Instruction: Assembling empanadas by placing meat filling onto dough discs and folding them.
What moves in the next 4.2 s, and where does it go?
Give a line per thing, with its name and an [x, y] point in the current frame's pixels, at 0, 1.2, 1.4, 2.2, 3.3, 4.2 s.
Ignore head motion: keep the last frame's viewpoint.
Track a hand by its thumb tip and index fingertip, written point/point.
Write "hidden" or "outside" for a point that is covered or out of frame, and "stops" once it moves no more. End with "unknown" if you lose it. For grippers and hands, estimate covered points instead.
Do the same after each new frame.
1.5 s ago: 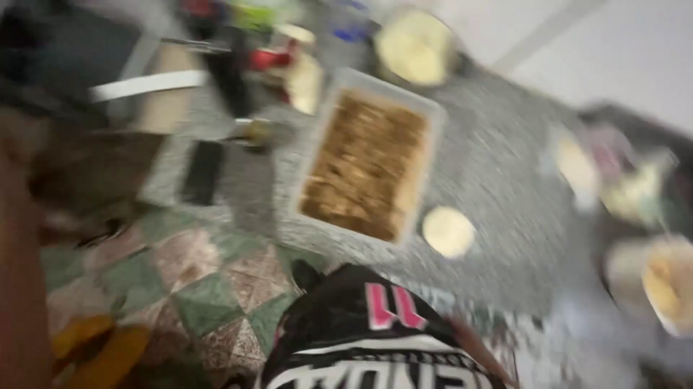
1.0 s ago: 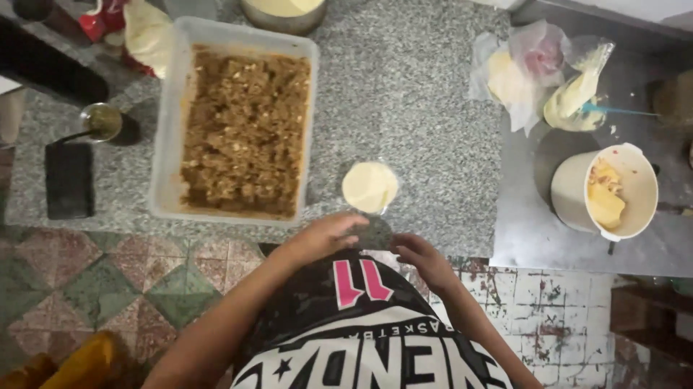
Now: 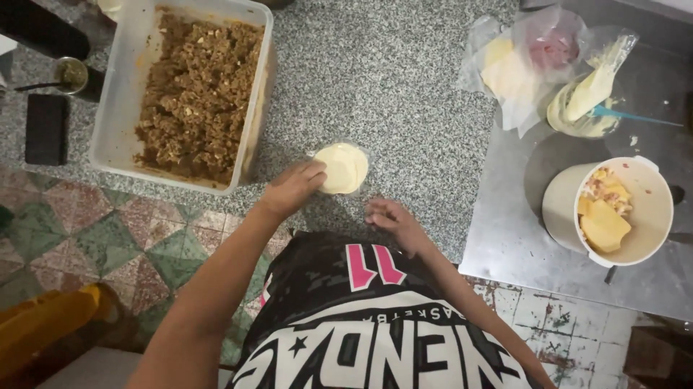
stack of dough discs: [341, 169] [354, 181] [356, 182] [356, 184] [356, 187] [504, 242]
single empanada dough disc: hidden [354, 178] [356, 177] [357, 181] [311, 188] [378, 220]
left hand: [318, 183]/[321, 179] [358, 198]/[357, 199] [360, 198]/[364, 193] [364, 199]/[369, 202] [291, 181]/[295, 176] [366, 227]/[371, 222]
right hand: [371, 216]/[370, 201] [373, 201]/[377, 182] [371, 210]/[373, 191] [359, 207]/[380, 194] [364, 186]/[381, 162] [505, 243]/[534, 249]

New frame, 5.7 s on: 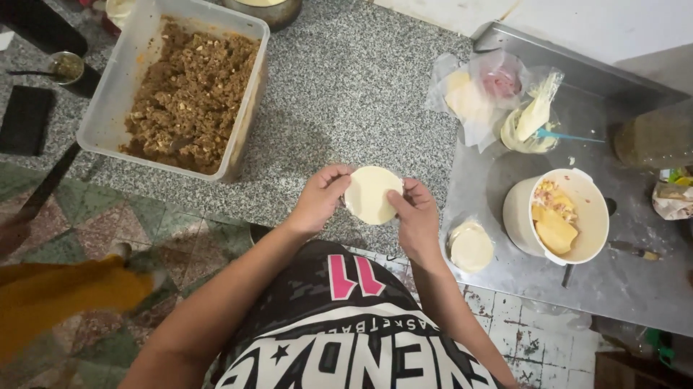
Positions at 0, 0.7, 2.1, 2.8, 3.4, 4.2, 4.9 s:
single empanada dough disc: [374, 194] [356, 184] [367, 189] [418, 211] [468, 260] [335, 154] [86, 136]
clear plastic separator film: hidden hidden [357, 192] [402, 180] [476, 176] hidden hidden
left hand: [350, 177]/[354, 173] [368, 199]/[369, 198] [351, 184]/[354, 185] [378, 155]/[380, 159] [467, 194]/[476, 194] [313, 129]/[344, 128] [42, 127]/[87, 102]
right hand: [387, 192]/[394, 187] [369, 190]/[363, 186] [373, 195]/[376, 189] [436, 224]/[435, 210] [466, 272]/[473, 257] [356, 150]/[362, 128] [111, 135]/[141, 124]

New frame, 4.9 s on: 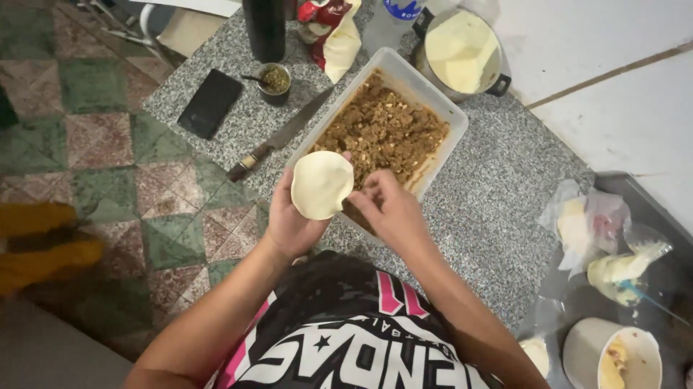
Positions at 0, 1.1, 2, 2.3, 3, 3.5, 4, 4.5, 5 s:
single empanada dough disc: [322, 185] [308, 168] [273, 166] [267, 174] [265, 179] [303, 161] [349, 141] [346, 144] [343, 150]
metal spoon: hidden hidden hidden [381, 193] [335, 200] [385, 178] [359, 154] stops
left hand: [294, 166]/[333, 154] [309, 125]/[351, 112] [251, 138]/[292, 133] [241, 149]/[281, 144] [239, 155]/[276, 147] [278, 134]/[314, 125] [321, 113]/[352, 110] [317, 112]/[352, 109] [315, 115]/[351, 115]
right hand: [348, 196]/[362, 186] [332, 156]/[319, 140] [348, 201]/[363, 195] [400, 212]/[393, 205] [357, 217]/[346, 207] [407, 203]/[396, 184] [379, 211]/[372, 171] [385, 206]/[374, 176] [384, 187]/[373, 162]

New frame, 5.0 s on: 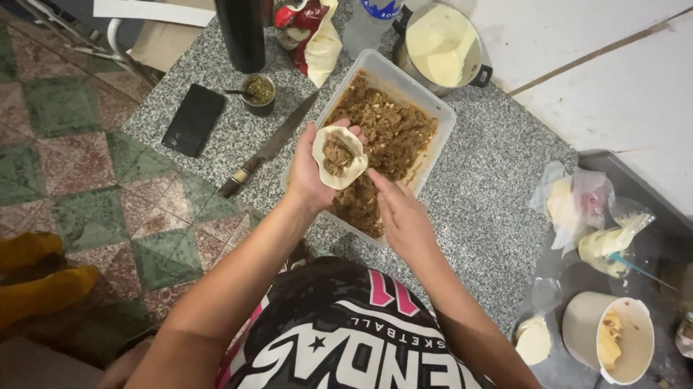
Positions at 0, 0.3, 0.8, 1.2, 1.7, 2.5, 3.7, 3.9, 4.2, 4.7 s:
single empanada dough disc: [339, 157] [285, 154] [268, 168] [291, 166] [311, 143] [329, 150] [408, 186] [428, 201] [460, 222] [504, 263]
metal spoon: [358, 162] [357, 187] [318, 193] [341, 170] [346, 172] [344, 170] [374, 219] stops
left hand: [308, 125]/[344, 121] [251, 130]/[290, 118] [229, 145]/[268, 132] [253, 138]/[293, 128] [278, 116]/[314, 109] [306, 120]/[337, 116] [409, 173]/[418, 161] [433, 190]/[437, 178] [463, 208]/[464, 197] [506, 250]/[507, 241]
right hand: [386, 194]/[373, 169] [385, 209]/[369, 191] [336, 207]/[326, 198] [371, 196]/[361, 178] [376, 215]/[359, 186] [381, 205]/[363, 176] [428, 180]/[422, 185] [448, 207]/[437, 202] [463, 234]/[474, 218] [510, 260]/[510, 255]

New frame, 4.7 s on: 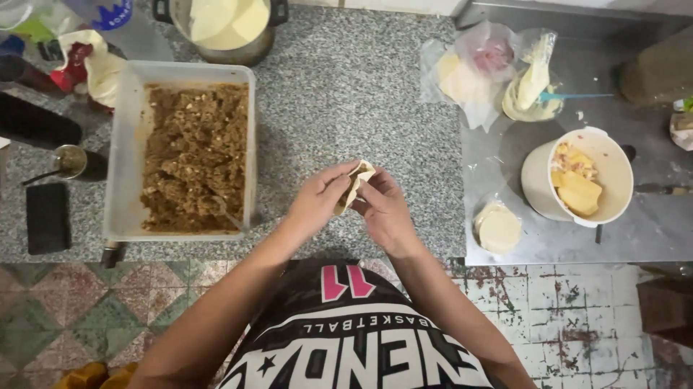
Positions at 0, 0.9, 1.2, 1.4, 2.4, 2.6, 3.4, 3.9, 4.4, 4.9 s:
single empanada dough disc: [355, 186] [401, 206] [404, 209] [403, 210] [398, 226] [404, 226] [392, 227] [364, 225] [334, 226] [334, 221]
left hand: [346, 174]/[353, 162] [396, 198]/[406, 191] [403, 200]/[407, 195] [406, 205]/[406, 199] [398, 214]/[398, 213] [394, 214]/[394, 211] [386, 214]/[388, 192] [377, 228]/[368, 212] [340, 219]/[339, 216] [338, 208]/[340, 215]
right hand: [354, 182]/[357, 175] [416, 202]/[413, 197] [417, 202]/[416, 201] [416, 203]/[415, 207] [402, 218]/[400, 216] [404, 214]/[401, 218] [394, 212]/[395, 213] [372, 212]/[374, 210] [353, 206]/[348, 201] [346, 211]/[350, 205]

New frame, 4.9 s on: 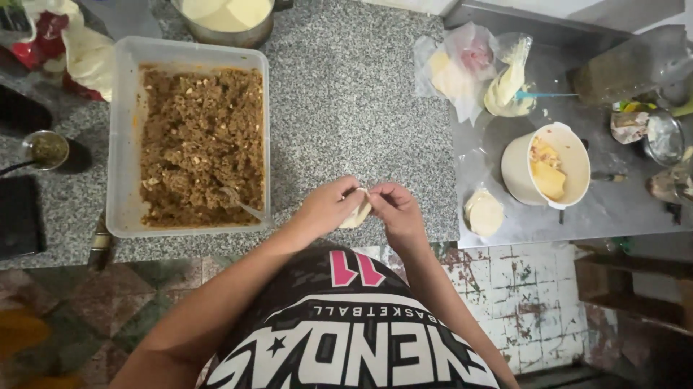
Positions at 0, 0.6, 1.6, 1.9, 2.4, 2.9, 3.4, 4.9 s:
single empanada dough disc: [357, 209] [387, 203] [401, 203] [398, 198] [398, 197] [397, 194] [396, 191] [395, 178]
left hand: [367, 196]/[364, 203] [392, 183]/[390, 185] [409, 200]/[391, 186] [408, 199]/[387, 181] [412, 207]/[389, 182] [413, 205]/[390, 181] [413, 204]/[388, 179] [407, 196]/[377, 168]
right hand: [367, 199]/[371, 193] [392, 196]/[399, 191] [407, 199]/[413, 189] [406, 199]/[410, 194] [407, 196]/[411, 191] [406, 197]/[412, 192] [404, 197]/[411, 192] [413, 193]/[419, 190]

